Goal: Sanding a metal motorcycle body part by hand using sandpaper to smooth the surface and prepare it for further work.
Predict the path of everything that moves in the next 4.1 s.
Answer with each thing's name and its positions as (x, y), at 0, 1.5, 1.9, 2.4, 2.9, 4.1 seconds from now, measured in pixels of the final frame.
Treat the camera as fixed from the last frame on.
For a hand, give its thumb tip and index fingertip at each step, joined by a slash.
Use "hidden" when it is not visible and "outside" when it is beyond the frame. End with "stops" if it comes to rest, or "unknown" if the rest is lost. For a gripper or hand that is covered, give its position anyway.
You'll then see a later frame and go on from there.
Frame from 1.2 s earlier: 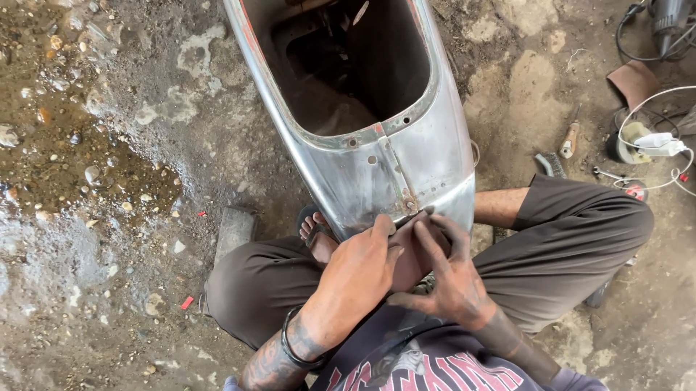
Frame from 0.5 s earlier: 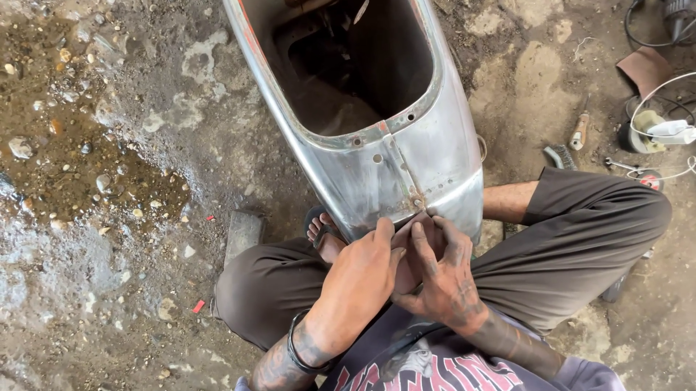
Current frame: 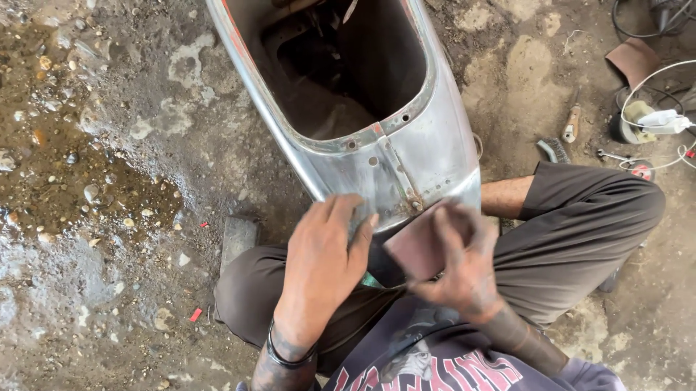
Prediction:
folded reddish-brown sandpaper: (424, 243) (436, 234) (407, 266) (411, 257) (418, 252) (422, 253)
left hand: (375, 214)/(363, 203) (381, 174)/(344, 131) (381, 175)/(346, 131) (385, 176)/(348, 130) stops
right hand: (400, 280)/(437, 210) (420, 263)/(454, 199) (406, 303)/(413, 236) (410, 283)/(418, 229) (414, 288)/(424, 223) (419, 296)/(426, 224)

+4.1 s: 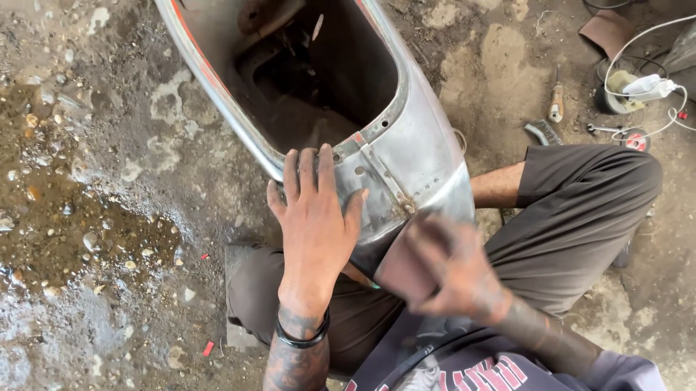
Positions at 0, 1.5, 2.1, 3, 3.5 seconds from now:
folded reddish-brown sandpaper: (411, 261) (418, 244) (410, 270) (588, 164) (537, 188)
left hand: (364, 191)/(323, 151) (361, 188)/(320, 148) (362, 188)/(322, 147) (389, 216)/(344, 159) (415, 215)/(364, 176)
right hand: (415, 304)/(410, 231) (415, 276)/(418, 213) (416, 314)/(404, 237) (610, 186)/(593, 140) (545, 205)/(532, 171)

